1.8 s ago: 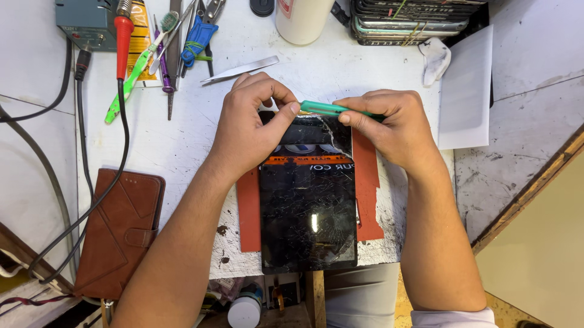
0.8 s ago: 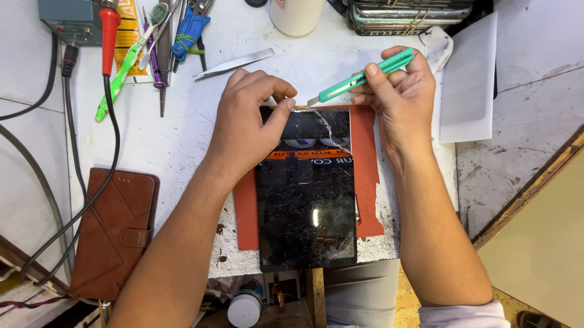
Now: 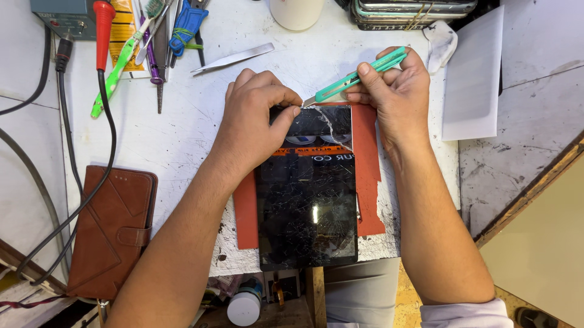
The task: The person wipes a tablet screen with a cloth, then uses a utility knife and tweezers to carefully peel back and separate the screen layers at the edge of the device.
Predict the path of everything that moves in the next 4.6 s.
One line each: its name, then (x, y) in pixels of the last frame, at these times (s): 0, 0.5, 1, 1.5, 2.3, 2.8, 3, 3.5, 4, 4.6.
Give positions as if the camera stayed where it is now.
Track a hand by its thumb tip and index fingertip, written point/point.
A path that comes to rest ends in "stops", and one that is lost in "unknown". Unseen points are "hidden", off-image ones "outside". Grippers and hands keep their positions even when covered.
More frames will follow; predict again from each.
right hand: (363, 61)/(377, 56) (362, 62)/(377, 58) (362, 61)/(376, 59) (361, 63)/(376, 59) (361, 63)/(368, 66) (361, 64)/(368, 66) (361, 63)/(369, 67) (362, 65)/(369, 68) (361, 65)/(366, 69) (362, 63)/(360, 67)

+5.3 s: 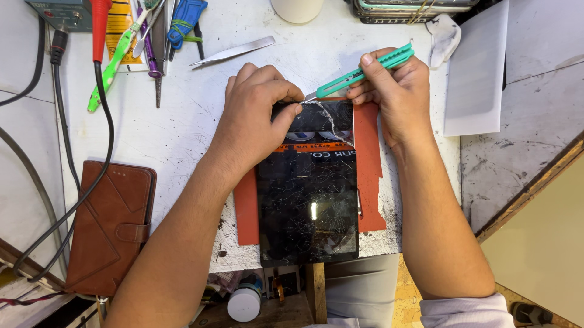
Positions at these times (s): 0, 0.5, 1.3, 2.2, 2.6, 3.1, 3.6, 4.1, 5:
green utility knife: (362, 72) (364, 75) (362, 93) (388, 71) (393, 66) (394, 66) (394, 66) (394, 68) (384, 69)
left hand: (300, 110)/(300, 106) (300, 110)/(299, 105) (299, 110)/(300, 104) (300, 109)/(304, 103) (301, 111)/(304, 106) (302, 110)/(304, 107) (300, 113)/(304, 109) (306, 118)/(300, 111) (281, 83)/(279, 87)
right hand: (365, 57)/(362, 63) (367, 61)/(366, 66) (357, 89)/(361, 90) (394, 55)/(392, 60) (399, 46)/(394, 55) (401, 46)/(396, 56) (401, 47)/(396, 55) (402, 46)/(397, 55) (393, 49)/(387, 60)

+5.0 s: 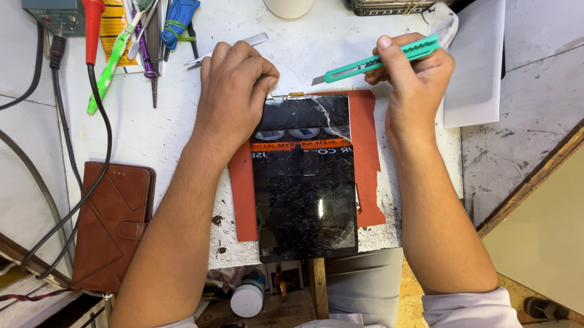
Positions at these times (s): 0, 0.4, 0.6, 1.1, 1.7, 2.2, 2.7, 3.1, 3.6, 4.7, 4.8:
green utility knife: (378, 61) (375, 63) (374, 63) (366, 66) (357, 68) stops
left hand: (275, 79)/(274, 84) (273, 77)/(275, 82) (272, 79)/(273, 76) (285, 73)/(269, 87) (293, 76)/(266, 98) (293, 76)/(269, 98) (294, 75)/(268, 97) (291, 72)/(272, 92) (292, 74)/(272, 94) (289, 73)/(278, 84) (289, 72)/(279, 81)
right hand: (386, 40)/(380, 52) (381, 43)/(376, 55) (379, 44)/(377, 55) (368, 47)/(368, 59) (357, 53)/(359, 57) (355, 54)/(358, 59) (354, 56)/(357, 61) stops

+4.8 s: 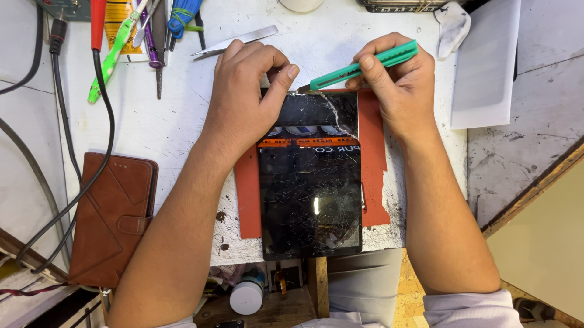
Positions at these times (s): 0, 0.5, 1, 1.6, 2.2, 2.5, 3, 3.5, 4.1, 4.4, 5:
left hand: (295, 68)/(284, 78) (288, 60)/(285, 70) (274, 79)/(283, 75) (285, 98)/(285, 96) (282, 98)/(284, 95) (283, 97)/(284, 94) (286, 96)/(292, 90) (287, 91)/(293, 91) (289, 92)/(294, 91) (284, 90)/(293, 93) (279, 69)/(278, 70)
right hand: (361, 59)/(362, 60) (357, 58)/(359, 59) (359, 56)/(360, 59) (360, 56)/(365, 57) (360, 54)/(363, 60) (359, 56)/(360, 60) (360, 53)/(358, 62) (358, 55)/(361, 65) (358, 55)/(361, 65) (362, 52)/(364, 66) (370, 47)/(362, 58)

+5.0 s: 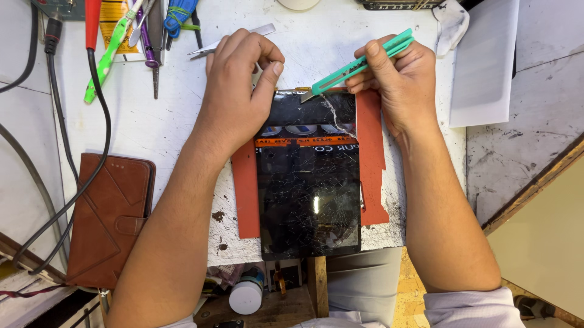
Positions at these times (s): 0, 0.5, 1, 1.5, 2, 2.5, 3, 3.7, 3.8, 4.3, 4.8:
green utility knife: (360, 64) (358, 65) (365, 58) (361, 61) (357, 63) (353, 61) (345, 63) stops
left hand: (278, 66)/(276, 68) (277, 64)/(277, 68) (263, 86)/(285, 96) (262, 79)/(284, 88) (256, 78)/(272, 83) (254, 89)/(259, 88) (259, 97)/(261, 88) stops
right hand: (370, 44)/(361, 55) (357, 61)/(358, 55) (368, 52)/(368, 49) (361, 55)/(363, 53) (357, 56)/(359, 55) (362, 49)/(359, 49) (351, 58)/(351, 54) stops

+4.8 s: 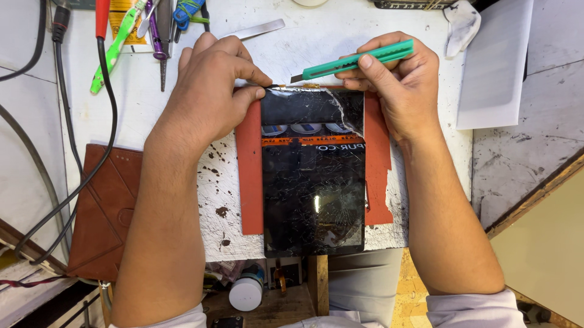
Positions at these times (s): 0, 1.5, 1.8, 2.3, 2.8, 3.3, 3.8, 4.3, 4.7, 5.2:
green utility knife: (355, 61) (354, 64) (353, 65) (352, 65) (351, 66) (353, 65) (424, 49) (370, 68) (345, 83) (344, 89)
left hand: (264, 94)/(268, 83) (261, 83)/(261, 85) (258, 81)/(261, 83) (259, 82)/(262, 75) (261, 77)/(262, 76) (261, 78)/(262, 79) (260, 80)/(262, 83) (264, 96)/(261, 86) (261, 84)/(259, 89) (260, 79)/(257, 87)
right hand: (361, 57)/(363, 51) (360, 58)/(362, 54) (359, 60)/(361, 54) (357, 60)/(359, 54) (357, 61)/(359, 55) (359, 60)/(360, 55) (449, 24)/(420, 40) (336, 87)/(346, 65) (319, 112)/(329, 78) (318, 114)/(327, 85)

